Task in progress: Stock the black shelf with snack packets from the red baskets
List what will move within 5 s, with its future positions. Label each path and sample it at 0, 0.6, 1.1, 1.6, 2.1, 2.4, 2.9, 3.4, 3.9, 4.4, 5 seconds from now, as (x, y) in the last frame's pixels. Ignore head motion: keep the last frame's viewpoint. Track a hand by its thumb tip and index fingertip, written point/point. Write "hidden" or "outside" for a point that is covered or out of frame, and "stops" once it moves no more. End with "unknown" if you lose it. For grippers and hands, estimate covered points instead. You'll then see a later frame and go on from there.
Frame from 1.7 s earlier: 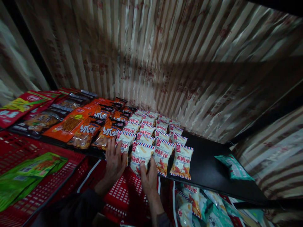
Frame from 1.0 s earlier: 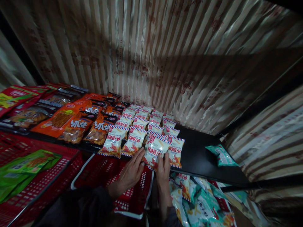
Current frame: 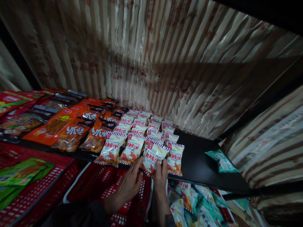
white and orange snack packet with striped edges: (154, 157) (157, 158) (167, 164) (177, 167) (175, 165) (174, 165) (170, 166) (139, 175) (131, 189) (127, 190) (133, 200)
left hand: (139, 172)/(142, 158) (139, 171)/(144, 158) (149, 178)/(154, 164) (162, 180)/(165, 163) (163, 180)/(166, 162) (163, 180)/(165, 162) (155, 183)/(156, 163) (133, 183)/(133, 180) (125, 188)/(125, 189) (123, 193)/(126, 190) (134, 214)/(138, 201)
right hand: (157, 164)/(161, 156) (159, 168)/(164, 159) (171, 173)/(172, 163) (184, 173)/(184, 161) (181, 171)/(178, 163) (180, 170)/(178, 162) unknown

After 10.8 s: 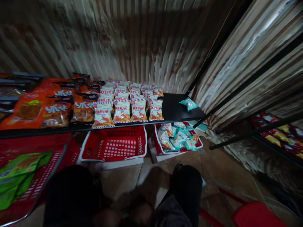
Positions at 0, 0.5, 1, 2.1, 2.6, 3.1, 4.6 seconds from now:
white and orange snack packet with striped edges: (165, 141) (165, 141) (165, 141) (170, 132) (175, 127) (173, 128) (170, 119)

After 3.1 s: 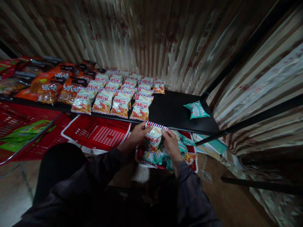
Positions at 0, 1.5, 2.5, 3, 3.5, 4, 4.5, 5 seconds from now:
white and orange snack packet with striped edges: (154, 137) (154, 124) (166, 114) (165, 119) (153, 123) (157, 121) (153, 117) (145, 129)
left hand: (155, 127)/(153, 128) (154, 124)/(152, 124) (168, 116)/(163, 117) (165, 134)/(161, 130) (150, 136)/(147, 129) (143, 133)/(145, 124) (155, 130)/(151, 116) (137, 123)/(143, 123)
right hand: (162, 130)/(160, 129) (158, 130)/(158, 125) (170, 127)/(171, 121) (171, 139)/(172, 129) (158, 133)/(161, 123) (157, 127)/(160, 120) (149, 138)/(156, 125) (148, 140)/(149, 133)

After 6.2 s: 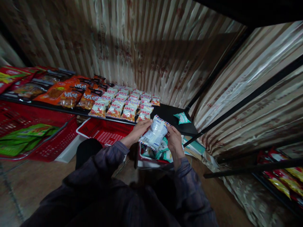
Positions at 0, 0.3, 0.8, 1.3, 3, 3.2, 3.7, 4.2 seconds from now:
white and orange snack packet with striped edges: (155, 132) (160, 133) (160, 133) (163, 133) (160, 125) (163, 128) (165, 128) (163, 126)
left hand: (154, 122)/(153, 127) (157, 135)/(156, 132) (157, 134)/(156, 132) (160, 133)/(158, 134) (158, 135)/(161, 131) (156, 134)/(160, 129) (160, 135)/(159, 133) (158, 132)/(157, 131)
right hand: (167, 124)/(166, 126) (169, 126)/(170, 127) (169, 124)/(169, 125) (173, 124)/(173, 126) (163, 132)/(159, 129) (163, 133)/(162, 131) (168, 131)/(167, 132) (164, 133)/(166, 130)

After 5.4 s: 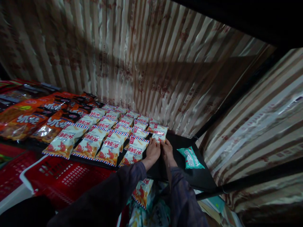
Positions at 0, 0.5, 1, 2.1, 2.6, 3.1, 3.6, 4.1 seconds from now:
white and orange snack packet with striped edges: (143, 192) (143, 192) (143, 192) (143, 192) (143, 192) (143, 192) (145, 203) outside
left hand: (157, 143)/(155, 139) (157, 141)/(156, 137) (156, 140)/(155, 137) (156, 169)/(161, 167) (141, 207)/(144, 190) (142, 203)/(143, 182) (140, 204)/(138, 197) (138, 208)/(139, 204)
right hand: (161, 140)/(162, 137) (157, 136)/(158, 134) (156, 137)/(158, 133) (163, 161)/(162, 157) outside/(164, 220) (150, 206)/(150, 192) (147, 207)/(149, 198) outside/(155, 224)

